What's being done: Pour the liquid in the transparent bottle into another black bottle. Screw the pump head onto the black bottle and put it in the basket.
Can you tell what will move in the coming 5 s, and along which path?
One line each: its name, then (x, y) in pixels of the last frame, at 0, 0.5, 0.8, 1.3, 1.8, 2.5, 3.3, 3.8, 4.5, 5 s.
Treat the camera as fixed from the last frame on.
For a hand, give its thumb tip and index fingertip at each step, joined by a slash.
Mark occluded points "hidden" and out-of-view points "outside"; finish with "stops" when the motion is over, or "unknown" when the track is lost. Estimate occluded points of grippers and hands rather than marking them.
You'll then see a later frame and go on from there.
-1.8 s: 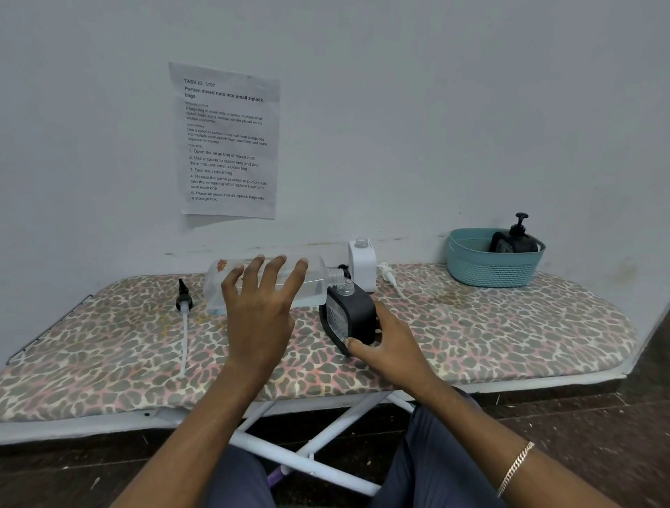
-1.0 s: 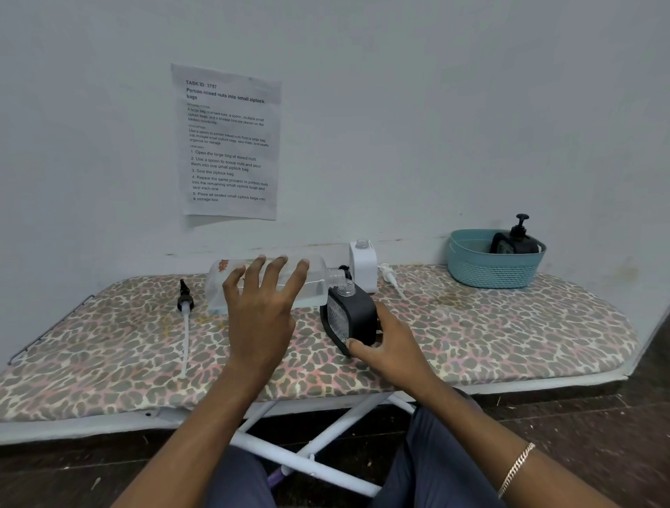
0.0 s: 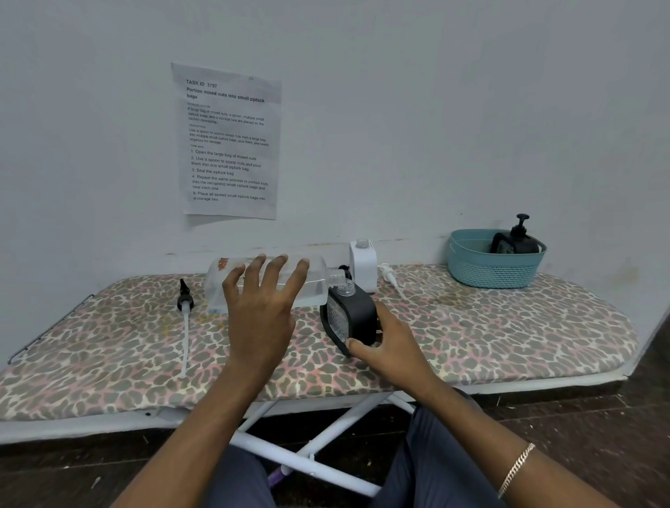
transparent plastic bottle: (271, 283) (271, 282) (271, 282) (271, 283) (270, 287) (260, 275) (247, 291) stops
black square bottle: (350, 318) (350, 318) (349, 319) (350, 318) (350, 318) (349, 317) (344, 316) (339, 320) (323, 315) (320, 315)
left hand: (261, 313)/(291, 266) (260, 312)/(292, 266) (261, 311)/(291, 266) (261, 311)/(291, 265) (262, 313)/(291, 265) (278, 285)/(248, 256) (272, 294)/(228, 265) (327, 286)/(300, 276) (329, 329)/(315, 303) (320, 330)/(303, 317)
right hand: (345, 340)/(350, 306) (345, 340)/(351, 304) (346, 340)/(352, 307) (345, 339)/(351, 302) (346, 339)/(352, 303) (347, 339)/(353, 307) (331, 343)/(351, 307) (321, 347)/(343, 319) (365, 305)/(349, 298) (322, 258)/(317, 247)

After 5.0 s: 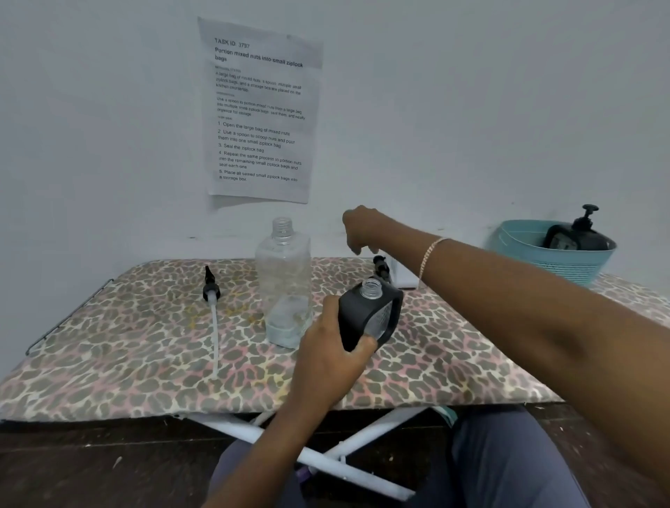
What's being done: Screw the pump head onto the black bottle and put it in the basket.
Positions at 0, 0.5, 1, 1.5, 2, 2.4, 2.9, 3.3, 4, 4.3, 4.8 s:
black pump head with short tube: (381, 268) (381, 268) (369, 270) (358, 214) (387, 177) (380, 229) (374, 268) (377, 281) (381, 279) stops
left hand: (369, 334)/(350, 317) (370, 335)/(351, 318) (370, 335)/(351, 318) (370, 335)/(349, 318) (372, 333)/(352, 314) (372, 333)/(350, 316) (369, 333)/(352, 317) (366, 334)/(359, 311) stops
right hand: (361, 248)/(356, 235) (369, 253)/(366, 260) (359, 265)/(356, 257) (351, 209)/(363, 212) (385, 172)/(393, 181) (376, 230)/(383, 231) (372, 275)/(377, 274) (373, 290)/(380, 288) (380, 293)/(373, 269) (354, 292)/(371, 276) (361, 294)/(376, 284)

